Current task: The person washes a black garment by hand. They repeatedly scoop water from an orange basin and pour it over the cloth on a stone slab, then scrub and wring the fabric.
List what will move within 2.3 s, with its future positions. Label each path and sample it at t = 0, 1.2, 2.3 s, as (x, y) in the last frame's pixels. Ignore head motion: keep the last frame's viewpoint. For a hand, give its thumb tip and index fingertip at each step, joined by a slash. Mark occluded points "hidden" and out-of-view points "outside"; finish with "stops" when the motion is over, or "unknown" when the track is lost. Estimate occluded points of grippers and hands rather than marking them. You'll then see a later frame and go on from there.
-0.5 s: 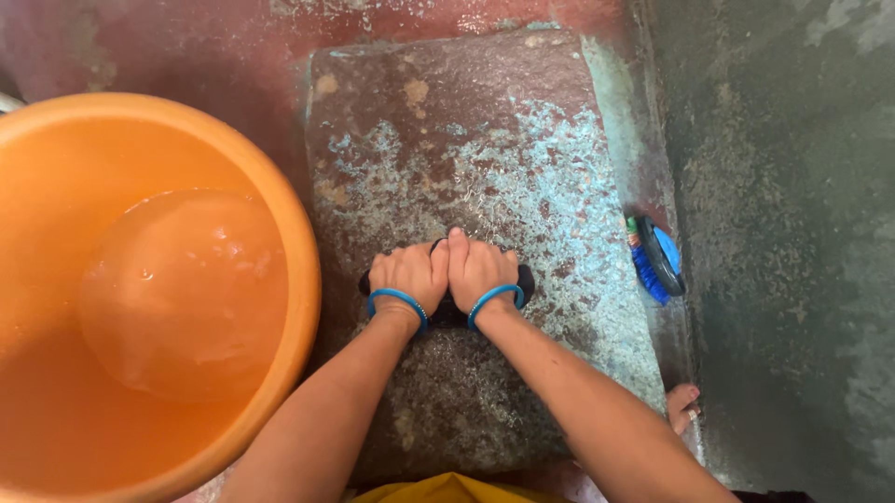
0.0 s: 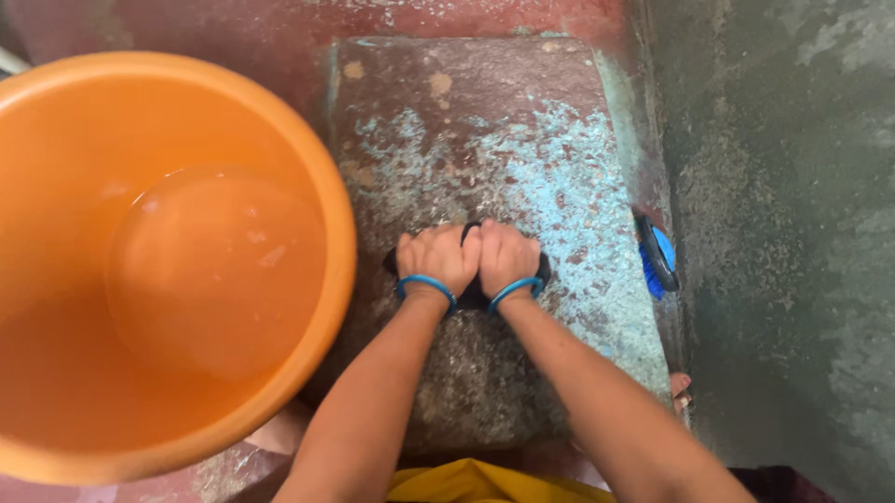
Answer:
black garment: (468, 268) (238, 180) (247, 227)
left hand: (476, 231)/(462, 244) (89, 96)/(108, 79) (234, 223)/(222, 228)
right hand: (487, 222)/(482, 229) (304, 235)/(250, 111) (278, 262)/(283, 217)

